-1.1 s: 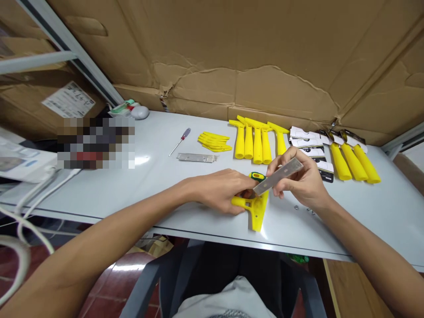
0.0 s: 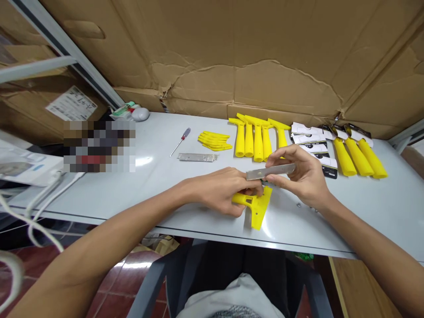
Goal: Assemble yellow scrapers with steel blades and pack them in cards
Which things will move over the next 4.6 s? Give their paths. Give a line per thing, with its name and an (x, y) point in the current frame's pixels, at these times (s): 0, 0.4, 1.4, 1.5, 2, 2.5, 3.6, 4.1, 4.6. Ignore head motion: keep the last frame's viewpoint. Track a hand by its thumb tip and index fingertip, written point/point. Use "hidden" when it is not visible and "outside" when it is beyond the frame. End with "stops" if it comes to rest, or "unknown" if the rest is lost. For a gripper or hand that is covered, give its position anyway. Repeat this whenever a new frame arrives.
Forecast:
yellow scraper handle: (241, 200) (247, 174) (250, 174) (250, 175) (253, 179) (246, 200) (257, 210) stops
steel scraper blade: (270, 171) (289, 153) (270, 168) (269, 170) (267, 178) (264, 204) (273, 203) stops
yellow clamp plate: hidden hidden hidden hidden hidden hidden hidden (212, 140) (215, 124)
green and yellow screwdriver: (271, 182) (271, 182) (271, 182) (271, 182) (271, 182) (270, 178) (267, 166) (266, 167) (256, 164)
left hand: (241, 206)/(256, 200) (247, 178)/(257, 171) (248, 170)/(268, 165) (247, 170)/(268, 164) (248, 180)/(266, 171) (247, 200)/(258, 198) (240, 156)/(244, 150) (214, 139)/(218, 136) (213, 122)/(219, 120)
right hand: (265, 179)/(273, 159) (282, 156)/(288, 151) (260, 173)/(274, 177) (259, 172)/(272, 176) (279, 152)/(275, 162) (280, 182)/(272, 176) (277, 171)/(268, 165) (277, 170)/(268, 165) (270, 224)/(254, 167)

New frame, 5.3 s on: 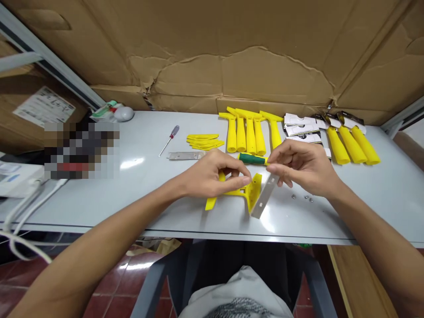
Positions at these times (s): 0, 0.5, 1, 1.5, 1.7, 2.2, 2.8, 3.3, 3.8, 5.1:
yellow scraper handle: (236, 192) (236, 192) (236, 192) (236, 192) (236, 192) (236, 192) (233, 191) (232, 180) (235, 180) (221, 182)
steel scraper blade: (264, 195) (261, 171) (260, 175) (258, 175) (257, 177) (256, 179) (264, 166) (262, 173) (257, 174) (261, 175)
yellow clamp plate: (212, 200) (214, 206) (213, 209) (208, 204) (208, 207) (210, 210) (201, 201) (212, 199) (213, 200) (241, 159)
left hand: (250, 181)/(250, 185) (257, 185)/(246, 192) (258, 191)/(249, 197) (253, 191)/(245, 196) (254, 195)/(247, 200) (256, 196)/(248, 200) (239, 200)/(239, 184) (235, 181)/(232, 175) (234, 180)/(233, 176) (246, 156)/(243, 154)
right hand: (264, 172)/(267, 166) (263, 176)/(265, 168) (261, 181)/(262, 174) (260, 187)/(261, 176) (258, 185)/(257, 177) (258, 184)/(258, 176) (260, 162)/(267, 145) (259, 170)/(263, 143) (255, 172)/(253, 150) (256, 170)/(252, 172)

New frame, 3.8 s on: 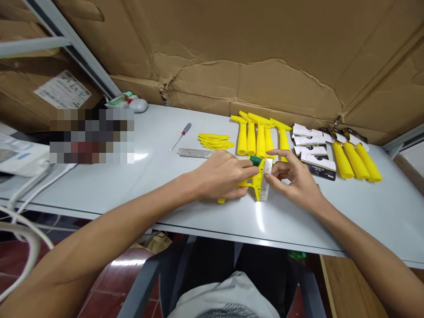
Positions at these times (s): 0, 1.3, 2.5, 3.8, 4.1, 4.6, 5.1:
yellow scraper handle: (245, 183) (235, 182) (245, 177) (242, 164) (244, 167) (245, 170) (248, 178)
steel scraper blade: (266, 179) (269, 181) (270, 178) (262, 154) (264, 158) (265, 162) (274, 177)
yellow clamp plate: (221, 200) (256, 163) (263, 178) (255, 153) (257, 158) (259, 161) (266, 176)
left hand: (244, 182)/(243, 179) (262, 161)/(257, 159) (264, 178)/(265, 156) (256, 158)/(253, 144) (257, 161)/(254, 148) (258, 166)/(254, 151) (265, 178)/(263, 161)
right hand: (265, 177)/(265, 156) (266, 175)/(261, 176) (266, 171)/(271, 155) (276, 174)/(279, 177) (287, 200)/(290, 196) (294, 194)/(288, 198) (273, 171)/(275, 168)

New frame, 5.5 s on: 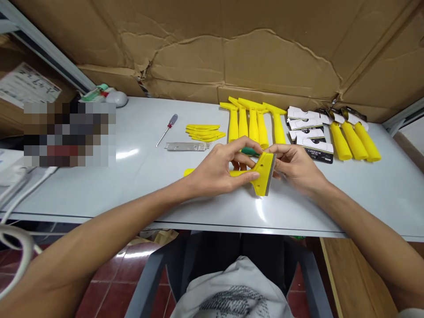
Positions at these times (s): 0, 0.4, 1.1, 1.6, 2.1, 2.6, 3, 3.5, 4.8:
yellow scraper handle: (237, 174) (237, 173) (236, 169) (241, 166) (240, 172) (240, 171) (239, 171) (239, 170) (227, 170)
steel scraper blade: (270, 175) (270, 174) (265, 168) (260, 163) hidden hidden hidden hidden hidden
yellow clamp plate: (263, 174) (263, 174) (258, 166) (253, 163) (256, 169) (258, 162) (257, 163) (260, 161) (258, 164)
left hand: (260, 176)/(260, 156) (260, 175)/(258, 160) (259, 169)/(256, 158) (253, 164)/(249, 158) (259, 170)/(257, 164) (262, 167)/(259, 164) (258, 168)/(257, 165) (260, 167)/(258, 164) (255, 173)/(255, 169)
right hand: (263, 162)/(260, 160) (262, 166)/(261, 165) (258, 167)/(268, 165) (273, 172)/(272, 176) (262, 166)/(260, 166) (259, 167)/(261, 164) (260, 166)/(265, 162) (260, 166)/(270, 157) (253, 173)/(265, 167)

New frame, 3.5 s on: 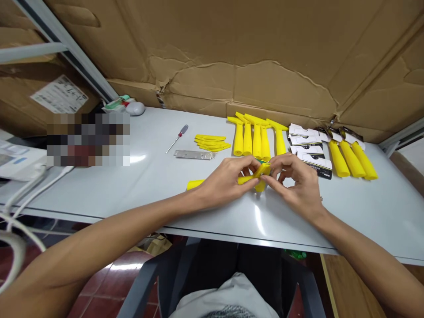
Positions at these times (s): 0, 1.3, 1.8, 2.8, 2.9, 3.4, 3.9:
yellow scraper handle: (242, 180) (231, 179) (228, 180) (239, 180) (239, 180) (223, 167) (225, 166)
yellow clamp plate: (262, 172) (260, 175) (261, 174) (258, 178) (259, 177) (253, 164) hidden
left hand: (262, 178)/(260, 176) (256, 184)/(257, 180) (258, 182)/(262, 169) (261, 176)/(251, 179) (262, 176)/(250, 179) (254, 168)/(249, 168) (253, 179)/(256, 178)
right hand: (262, 178)/(271, 170) (256, 183)/(266, 179) (258, 181)/(266, 174) (265, 187)/(268, 176) (265, 186)/(267, 179) (278, 169)/(276, 165) (280, 166)/(275, 158)

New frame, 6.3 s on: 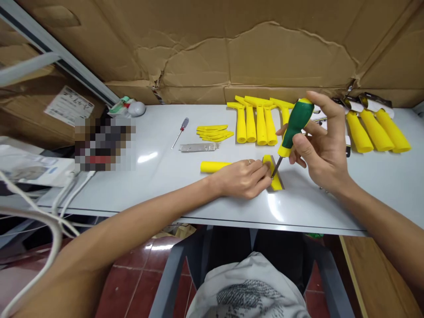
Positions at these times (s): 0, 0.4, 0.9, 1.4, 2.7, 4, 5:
yellow scraper handle: (223, 167) (222, 161) (220, 157) stops
steel scraper blade: (279, 174) (283, 164) (277, 161) stops
green and yellow screwdriver: (291, 134) (300, 124) (299, 126) hidden (294, 126) (292, 127) (302, 122)
left hand: (266, 176)/(263, 175) (274, 168)/(270, 170) (273, 165)/(262, 168) (272, 168)/(263, 166) (274, 166)/(263, 167) (272, 164)/(266, 167) (274, 168)/(263, 168)
right hand: (285, 141)/(301, 96) (289, 146)/(316, 87) (298, 142)/(332, 106) unknown

